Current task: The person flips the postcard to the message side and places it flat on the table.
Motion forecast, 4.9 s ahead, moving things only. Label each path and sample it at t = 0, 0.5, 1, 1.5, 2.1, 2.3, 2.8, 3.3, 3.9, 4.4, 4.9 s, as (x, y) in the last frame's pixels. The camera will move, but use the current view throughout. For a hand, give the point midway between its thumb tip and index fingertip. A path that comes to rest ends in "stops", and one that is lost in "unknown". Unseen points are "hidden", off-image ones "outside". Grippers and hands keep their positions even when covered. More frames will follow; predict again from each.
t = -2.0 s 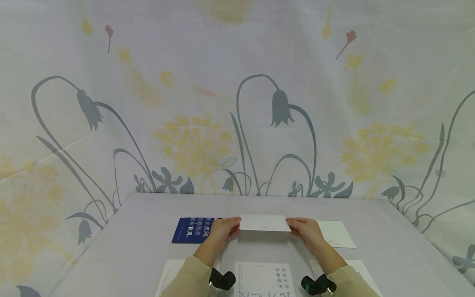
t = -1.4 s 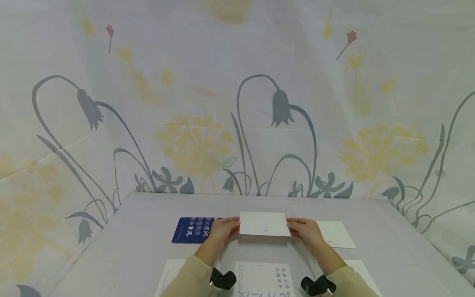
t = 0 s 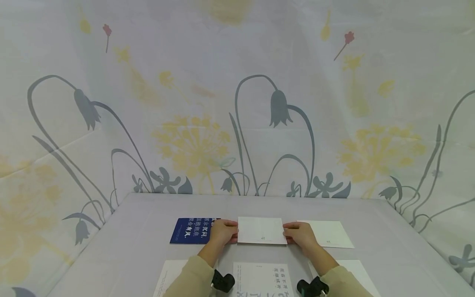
left hand: (240, 227) (240, 229) (240, 230) (241, 227) (242, 232) (242, 234) (242, 244) (239, 249) (239, 268) (238, 274) (238, 273)
right hand: (286, 229) (285, 231) (285, 230) (285, 228) (281, 234) (280, 237) (279, 248) (283, 258) (286, 273) (288, 278) (289, 277)

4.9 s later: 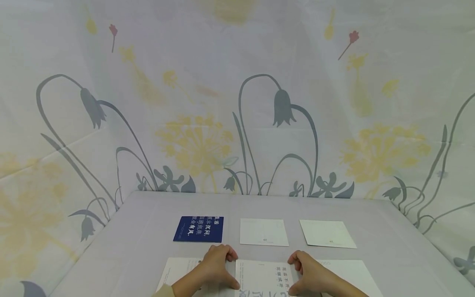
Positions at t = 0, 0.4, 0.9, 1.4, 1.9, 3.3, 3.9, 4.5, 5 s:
white postcard with large gray calligraphy: (264, 280) (265, 279) (266, 276) (268, 268) (269, 262) (270, 260) (271, 266) (270, 268) (270, 270)
left hand: (240, 271) (240, 270) (241, 265) (242, 266) (243, 261) stops
right hand: (291, 276) (292, 274) (292, 271) (294, 270) (297, 262) (301, 257) (300, 261) stops

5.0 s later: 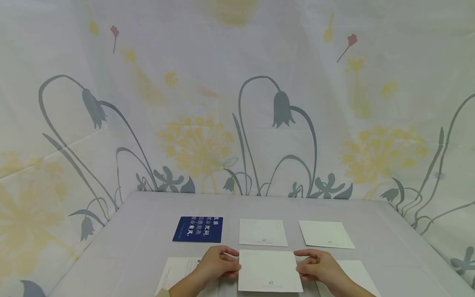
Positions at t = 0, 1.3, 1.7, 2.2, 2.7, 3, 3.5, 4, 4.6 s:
white postcard with large gray calligraphy: (269, 270) (267, 278) stops
left hand: (242, 261) (242, 267) (242, 267) (243, 267) (242, 259) (240, 254) (231, 247) (222, 242) (210, 234)
right hand: (296, 260) (294, 270) (295, 272) (293, 268) (286, 259) (279, 254) (269, 247) (257, 242) (245, 237)

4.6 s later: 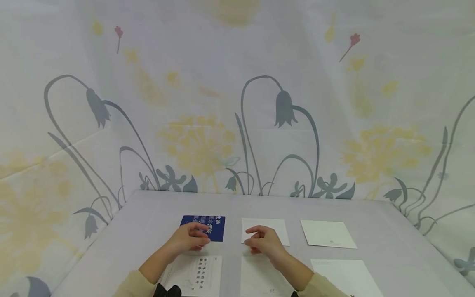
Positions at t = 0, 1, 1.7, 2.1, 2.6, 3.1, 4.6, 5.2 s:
navy postcard with white back: (201, 228) (201, 228) (201, 228) (201, 227) (201, 227) (201, 227) (201, 217) (200, 215)
left hand: (212, 233) (196, 224) (186, 223) (183, 225) (183, 226) (183, 225) (181, 220) (181, 219)
right hand: (247, 236) (233, 226) (224, 220) (223, 223) (223, 224) (223, 223) (225, 216) (226, 214)

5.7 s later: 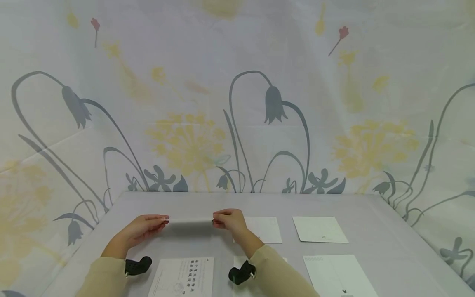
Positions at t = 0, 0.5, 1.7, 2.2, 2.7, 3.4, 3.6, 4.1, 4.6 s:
right hand: (216, 214) (216, 214) (216, 216) (215, 220) (215, 224) (215, 226) (215, 225) (215, 225) (210, 224)

